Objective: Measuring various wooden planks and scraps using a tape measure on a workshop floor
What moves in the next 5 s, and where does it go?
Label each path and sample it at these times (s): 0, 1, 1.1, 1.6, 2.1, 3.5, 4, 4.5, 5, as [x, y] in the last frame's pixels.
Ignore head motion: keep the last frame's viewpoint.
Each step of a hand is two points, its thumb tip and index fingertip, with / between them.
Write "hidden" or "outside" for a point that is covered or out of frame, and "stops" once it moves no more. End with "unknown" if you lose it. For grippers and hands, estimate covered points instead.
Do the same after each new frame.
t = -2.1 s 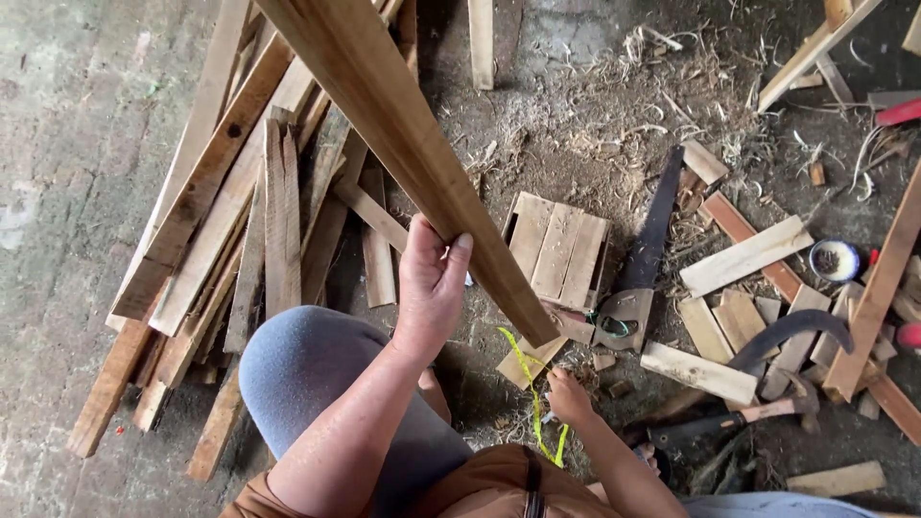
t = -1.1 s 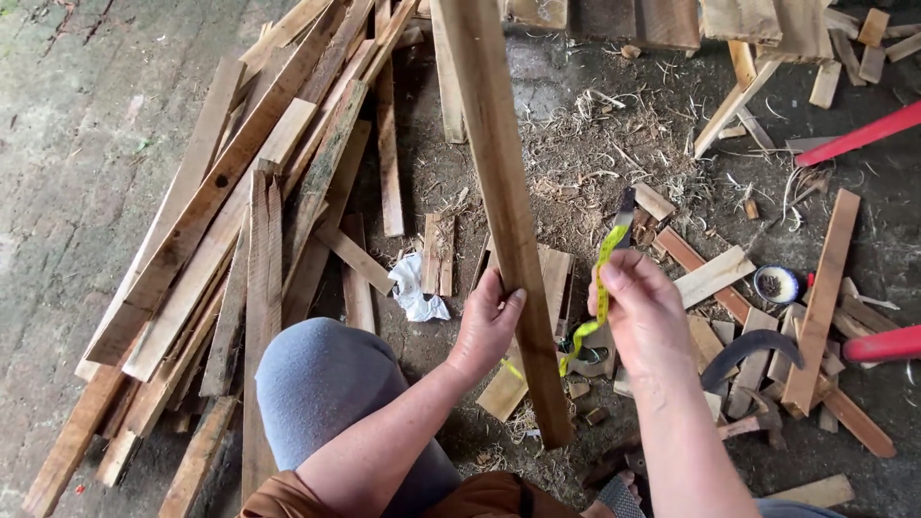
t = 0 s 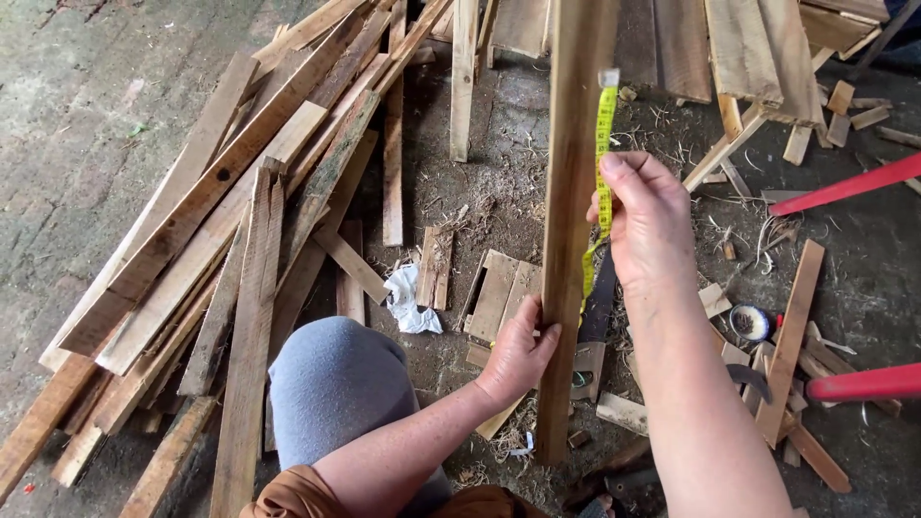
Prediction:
long brown wooden plank: [570, 194] [581, 247] [586, 248] [511, 268] [519, 325] [496, 320] [479, 308] [472, 303] [461, 289]
yellow measuring tape: [604, 216] [611, 210] [618, 211] [725, 337] hidden [565, 348] [560, 346] [559, 344] [586, 358]
left hand: [556, 327]/[555, 298] [558, 352]/[548, 284] [558, 352]/[548, 283] [535, 314]/[528, 289] [528, 345]/[514, 323] [509, 348]/[513, 362] [512, 366]/[516, 369] [516, 362]/[521, 370] [522, 369]/[529, 378]
right hand: [609, 154]/[609, 162] [614, 148]/[626, 134] [623, 148]/[636, 133] [862, 261]/[871, 243] unknown

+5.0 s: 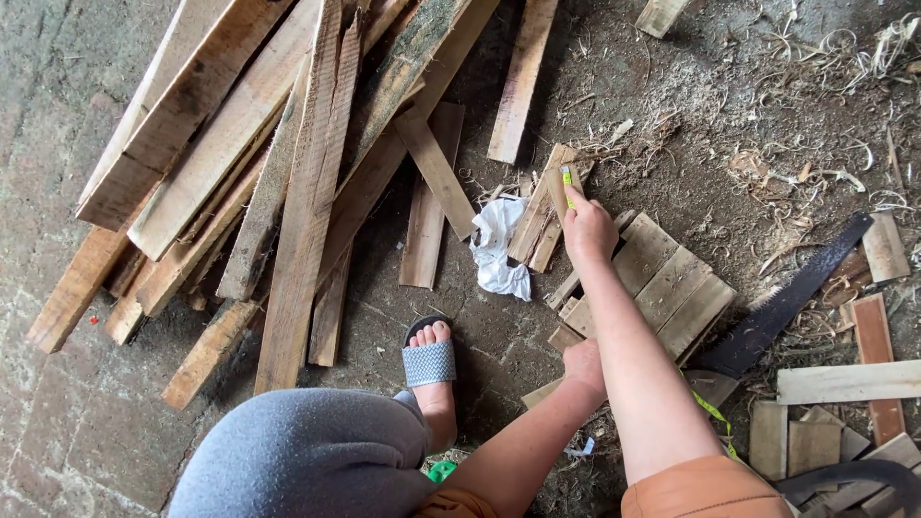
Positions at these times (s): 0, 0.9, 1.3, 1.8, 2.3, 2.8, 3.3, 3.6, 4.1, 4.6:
long brown wooden plank: [561, 213] [626, 352] [621, 351] [625, 359] [621, 358] [618, 346] [615, 349] [617, 345] [611, 344] [611, 339]
yellow measuring tape: [705, 406] [641, 313] [691, 391] [682, 375] [689, 380] [686, 402] [676, 403] [650, 386] [654, 370] [623, 369]
left hand: [605, 357]/[609, 365] [624, 364]/[611, 296] [619, 366]/[607, 298] [618, 364]/[607, 297] stops
right hand: [569, 209]/[562, 188] [648, 276]/[651, 259] [612, 287]/[615, 284] [615, 289]/[615, 291] [613, 294]/[615, 298] [625, 336]/[626, 333] [618, 322]/[618, 319] [649, 367]/[649, 365] [653, 378]/[654, 369] [621, 378]/[624, 364]

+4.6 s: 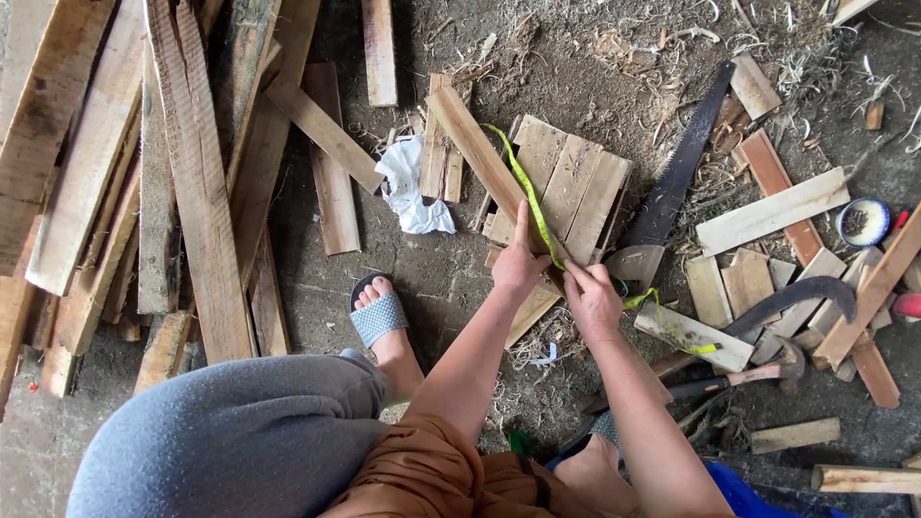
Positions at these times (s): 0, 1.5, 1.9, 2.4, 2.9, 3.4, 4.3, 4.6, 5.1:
long brown wooden plank: [541, 242] [544, 291] [544, 288] [605, 285] [647, 343] [645, 352] [585, 285] stops
yellow measuring tape: [564, 268] [570, 296] [588, 298] [600, 285] [607, 291] [610, 318] [584, 308] [589, 308] [592, 303]
left hand: [551, 260]/[522, 201] [485, 216]/[490, 214] [499, 220]/[496, 209] [592, 226]/[591, 195] [623, 277]/[647, 258] [627, 286]/[647, 271] [389, 170]/[420, 156] [378, 170]/[407, 162] [372, 170]/[399, 163]
right hand: [564, 276]/[564, 263] [553, 234]/[561, 226] [545, 209]/[552, 208] [588, 261]/[577, 245] [609, 303]/[603, 284] [614, 327]/[613, 305] [607, 322]/[606, 318] [611, 317]/[613, 314] [612, 316]/[628, 312]

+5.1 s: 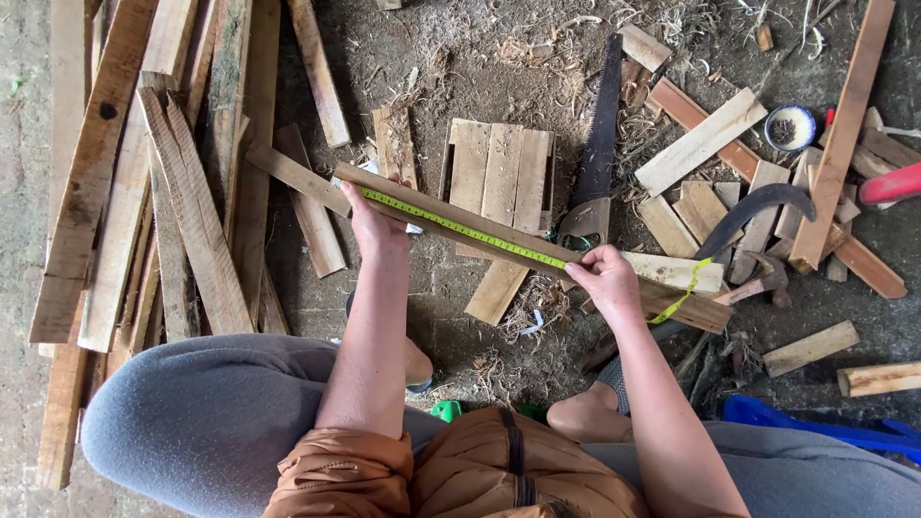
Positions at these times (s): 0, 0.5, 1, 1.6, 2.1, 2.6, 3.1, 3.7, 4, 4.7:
long brown wooden plank: [530, 249] [532, 248] [533, 241] [535, 250] [534, 254] [529, 254] [544, 263] [537, 265] [534, 265] [529, 265]
left hand: [337, 182]/[362, 181] [341, 183]/[367, 182] [337, 185]/[362, 185] [342, 183]/[364, 184] [343, 180]/[369, 180] [343, 182]/[371, 180] [346, 194]/[371, 193] [357, 194]/[391, 191] [353, 192]/[389, 191] [346, 191]/[378, 190]
right hand: [567, 269]/[582, 264] [573, 263]/[574, 251] [573, 272]/[573, 267] [566, 263]/[573, 251] [562, 268]/[567, 253] [559, 270]/[565, 259] [563, 274]/[569, 262] [564, 277]/[571, 269] [559, 278]/[567, 269] [552, 278]/[562, 267]

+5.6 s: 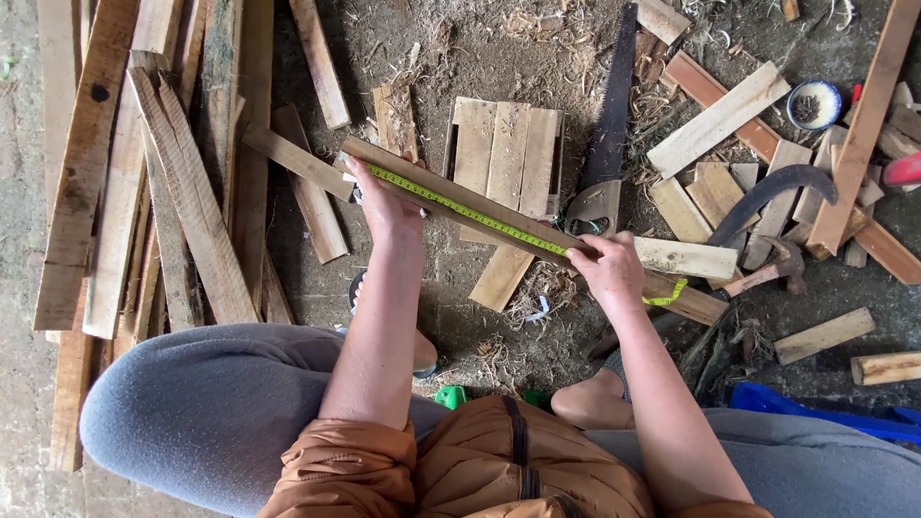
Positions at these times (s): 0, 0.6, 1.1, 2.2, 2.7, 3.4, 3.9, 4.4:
long brown wooden plank: [532, 235] [531, 240] [524, 156] [473, 169] [472, 177] [473, 171] [493, 157] [508, 169]
yellow measuring tape: [544, 245] [537, 250] [550, 204] [625, 286] [637, 318] [673, 269] [629, 247] [651, 285]
left hand: [340, 161]/[379, 158] [354, 142]/[391, 141] [567, 240]/[560, 219] [502, 208]/[495, 199] [497, 213]/[489, 204] [493, 206]/[489, 197] [509, 196]/[502, 184] [521, 200]/[512, 185]
right hand: [568, 256]/[579, 241] [565, 260]/[572, 256] [573, 228]/[581, 230] [641, 291]/[642, 290] [624, 241]/[618, 219] [576, 190]/[585, 188] [557, 214]/[534, 193] [556, 237]/[536, 207]

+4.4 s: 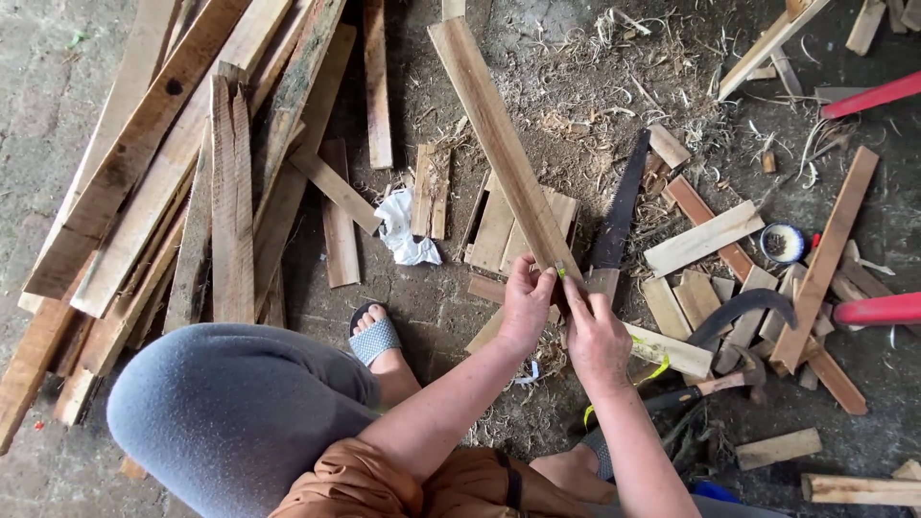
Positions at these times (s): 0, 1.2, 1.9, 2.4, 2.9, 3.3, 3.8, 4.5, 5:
long brown wooden plank: [544, 242] [557, 236] [555, 239] [542, 230] [483, 191] [475, 207] [469, 207] [460, 201] [454, 197]
yellow measuring tape: [655, 367] [654, 362] [657, 359] [660, 357] [631, 306] [664, 321] [669, 352] [667, 335] [660, 333]
left hand: [550, 270]/[545, 256] [563, 274]/[557, 259] [559, 271]/[554, 258] [552, 262]/[545, 251] [491, 207]/[484, 202] [459, 202]/[449, 199] [449, 202]/[438, 206] stops
right hand: [574, 309]/[564, 279] [591, 311]/[577, 269] [593, 309]/[573, 268] [588, 305]/[568, 267] [662, 328]/[654, 311] [717, 355]/[706, 336] [706, 380]/[704, 377] [704, 364]/[704, 368] [694, 356]/[696, 369]

